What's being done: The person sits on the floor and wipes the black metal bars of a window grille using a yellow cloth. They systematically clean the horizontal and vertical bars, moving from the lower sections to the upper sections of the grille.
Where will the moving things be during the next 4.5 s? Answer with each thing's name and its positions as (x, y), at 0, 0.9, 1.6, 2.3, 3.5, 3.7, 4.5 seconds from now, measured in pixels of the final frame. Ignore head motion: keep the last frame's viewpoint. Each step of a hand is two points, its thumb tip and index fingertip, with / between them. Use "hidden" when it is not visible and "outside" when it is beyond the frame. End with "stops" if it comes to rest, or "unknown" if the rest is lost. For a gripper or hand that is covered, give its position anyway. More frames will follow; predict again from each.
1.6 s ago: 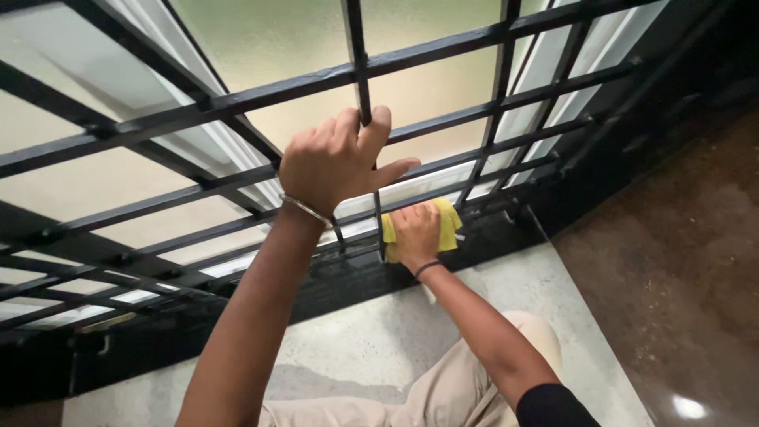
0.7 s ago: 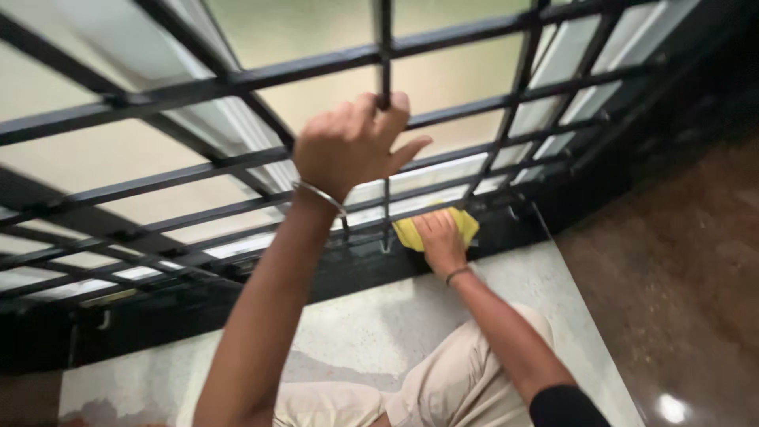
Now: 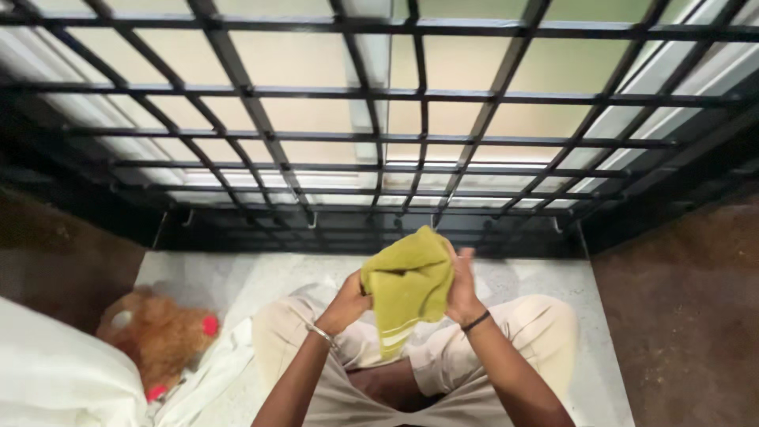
yellow cloth: (408, 285) (491, 237) (525, 132) (531, 106) (576, 50) (597, 38) (664, 41)
left hand: (382, 285)/(388, 265) (483, 211)/(489, 188) (498, 145)/(463, 112) (468, 108)/(472, 114) (471, 109)/(469, 112) (475, 112)/(469, 116) (475, 117)/(471, 116)
right hand: (451, 252)/(425, 237) (508, 239)/(546, 219) (506, 139)/(506, 116) (516, 107)/(519, 93) (542, 65)/(551, 22) (562, 56)/(572, 20) (582, 55)/outside

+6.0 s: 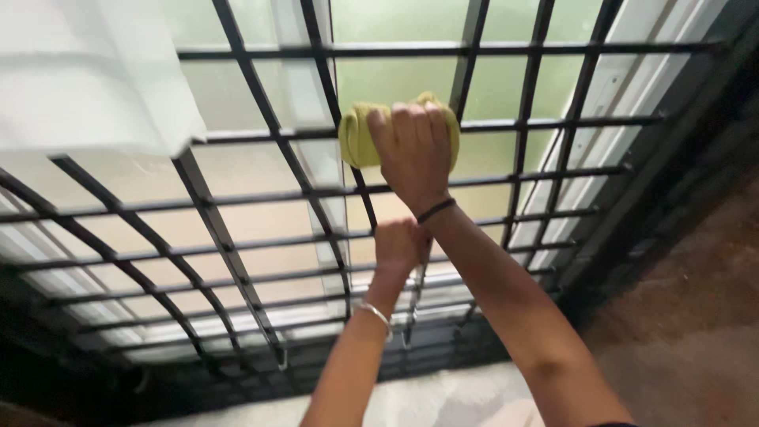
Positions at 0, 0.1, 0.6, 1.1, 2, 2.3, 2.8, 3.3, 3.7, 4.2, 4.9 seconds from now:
yellow cloth: (396, 134) (391, 129) (452, 163) (404, 219) (394, 288) (412, 360) (405, 364) (481, 226) (475, 225) (478, 220) (497, 227)
left hand: (427, 231)/(422, 238) (427, 230)/(423, 237) (424, 232)/(419, 235) (446, 238)/(425, 205) (389, 303)/(386, 292) (390, 353)/(391, 349) (426, 398)/(408, 355) (462, 267)/(471, 236) (459, 239)/(452, 228) (453, 232)/(416, 230) (458, 241)/(414, 231)
right hand: (383, 126)/(371, 103) (376, 136)/(372, 116) (426, 184)/(434, 150) (397, 224)/(401, 204) (408, 289)/(396, 244) (414, 359)/(408, 327) (412, 366)/(414, 322) (489, 226)/(513, 207) (455, 233)/(461, 204) (456, 224)/(457, 205) (487, 249)/(481, 226)

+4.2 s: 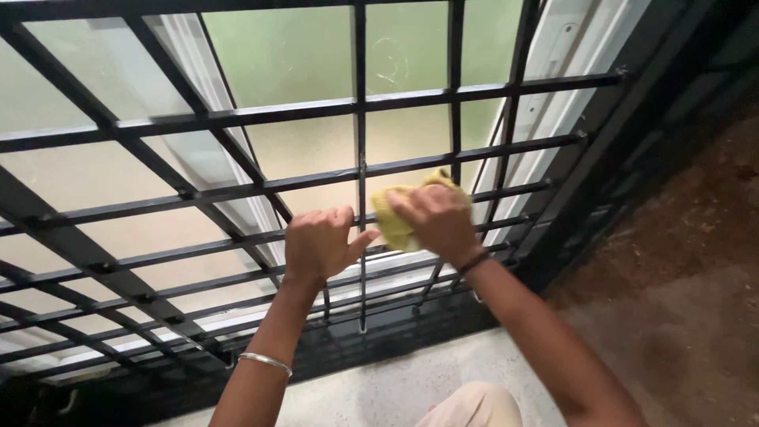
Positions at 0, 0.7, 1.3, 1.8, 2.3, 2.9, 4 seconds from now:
yellow cloth: (415, 210) (435, 216) (425, 250) (429, 288) (450, 278) (441, 293) (308, 372)
left hand: (384, 229)/(344, 229) (391, 239)/(344, 229) (390, 244)/(340, 232) (396, 239)/(340, 230) (394, 237)/(338, 230) (396, 240)/(341, 230) (282, 361)/(271, 363)
right hand: (391, 216)/(390, 195) (427, 241)/(417, 218) (410, 245)/(402, 228) (413, 292)/(401, 271) (435, 288)/(428, 277) (431, 303)/(418, 287) (318, 353)/(308, 310)

